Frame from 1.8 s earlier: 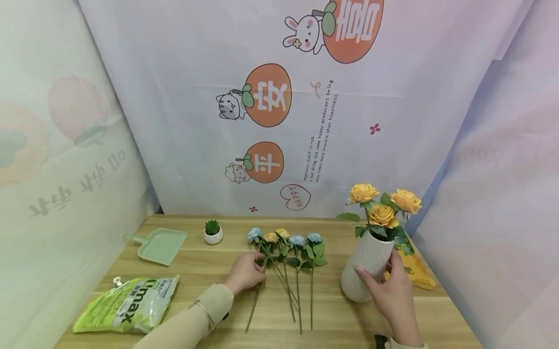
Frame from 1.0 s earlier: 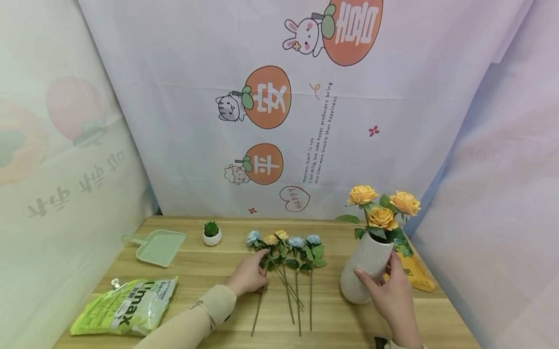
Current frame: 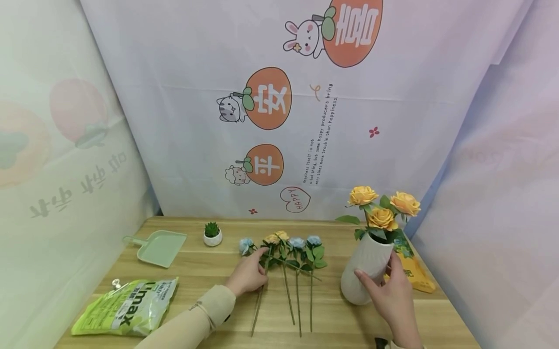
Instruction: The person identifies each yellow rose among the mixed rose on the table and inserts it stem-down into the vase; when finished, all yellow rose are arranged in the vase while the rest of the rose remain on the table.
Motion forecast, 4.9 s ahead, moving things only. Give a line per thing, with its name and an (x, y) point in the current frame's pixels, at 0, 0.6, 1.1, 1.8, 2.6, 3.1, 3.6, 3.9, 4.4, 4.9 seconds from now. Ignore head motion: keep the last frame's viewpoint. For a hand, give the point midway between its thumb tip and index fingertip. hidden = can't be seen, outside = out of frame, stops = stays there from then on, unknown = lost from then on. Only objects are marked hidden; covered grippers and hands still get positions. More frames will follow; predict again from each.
yellow rose: (281, 257) (281, 257) (281, 257) (267, 262) (263, 266) stops
light blue rose: (261, 261) (259, 258) (259, 258) (256, 257) (252, 259) (256, 259) (251, 260) stops
left hand: (272, 263) (278, 269) (275, 268) (274, 271) (275, 273) (269, 272) (267, 279) (271, 280) (271, 275) (269, 276)

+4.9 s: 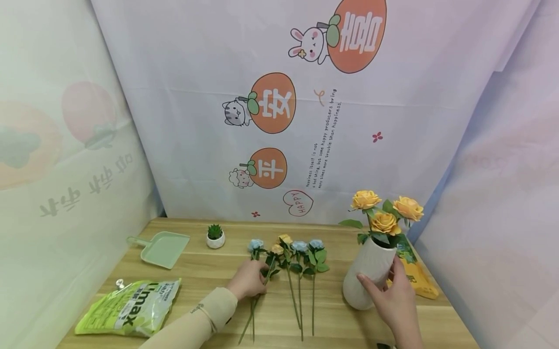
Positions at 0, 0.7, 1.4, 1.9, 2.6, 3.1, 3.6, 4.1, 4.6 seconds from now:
yellow rose: (270, 269) (277, 258) (295, 215) (330, 171) (357, 169) (366, 191) (368, 205) (368, 215) (369, 216)
left hand: (271, 278) (278, 265) (299, 228) (339, 191) (368, 187) (377, 208) (379, 226) (375, 228) (371, 229)

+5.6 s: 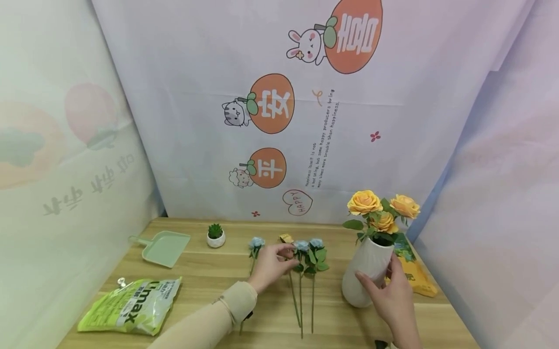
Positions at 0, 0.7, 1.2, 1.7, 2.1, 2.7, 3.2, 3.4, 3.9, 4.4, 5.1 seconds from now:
yellow rose: (288, 264) (289, 263) (288, 263) (289, 261) (290, 259) (293, 257) (294, 251) (297, 248) (303, 233) (308, 221) (334, 190)
left hand: (303, 255) (301, 267) (301, 269) (298, 268) (299, 267) (299, 267) (302, 261) (305, 257) (311, 245) (316, 233) (347, 206)

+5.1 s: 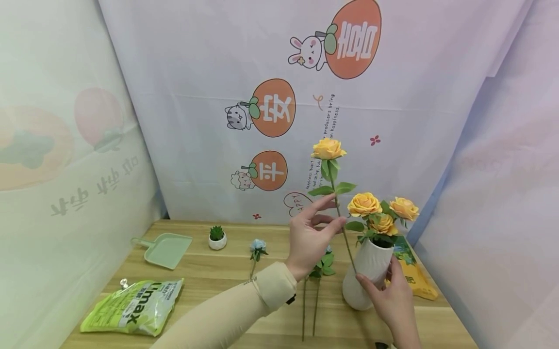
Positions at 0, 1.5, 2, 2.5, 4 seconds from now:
yellow rose: (334, 186) (370, 175) (372, 188) (370, 198) (380, 230)
left hand: (347, 207) (381, 198) (382, 210) (380, 221) (371, 246)

